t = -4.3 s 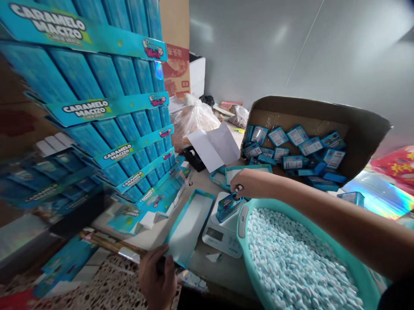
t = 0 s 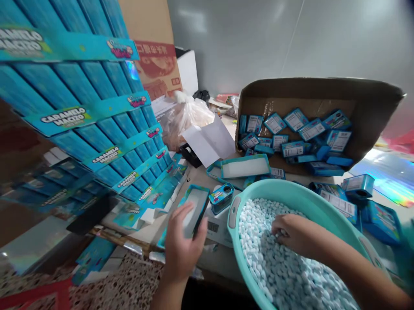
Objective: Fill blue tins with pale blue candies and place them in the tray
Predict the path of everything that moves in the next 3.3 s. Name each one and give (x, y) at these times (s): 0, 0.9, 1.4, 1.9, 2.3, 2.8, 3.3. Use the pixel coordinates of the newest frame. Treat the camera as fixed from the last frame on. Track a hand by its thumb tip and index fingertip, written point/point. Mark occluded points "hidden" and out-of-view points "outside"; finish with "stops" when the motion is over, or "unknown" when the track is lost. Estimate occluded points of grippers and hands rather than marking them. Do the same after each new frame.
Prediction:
blue candy tin: (221, 198) (196, 185) stops
blue candy tin: (337, 202) (337, 202) (337, 202) (337, 202) (337, 202) (349, 208) (293, 183)
left hand: (203, 220)/(194, 206) (191, 190)/(195, 177) (198, 186)/(199, 185) (197, 198)/(188, 178) (270, 194)/(269, 184) (344, 209)/(338, 197) (305, 183)/(282, 173)
right hand: (282, 239)/(277, 242) (277, 230)/(270, 226) unknown

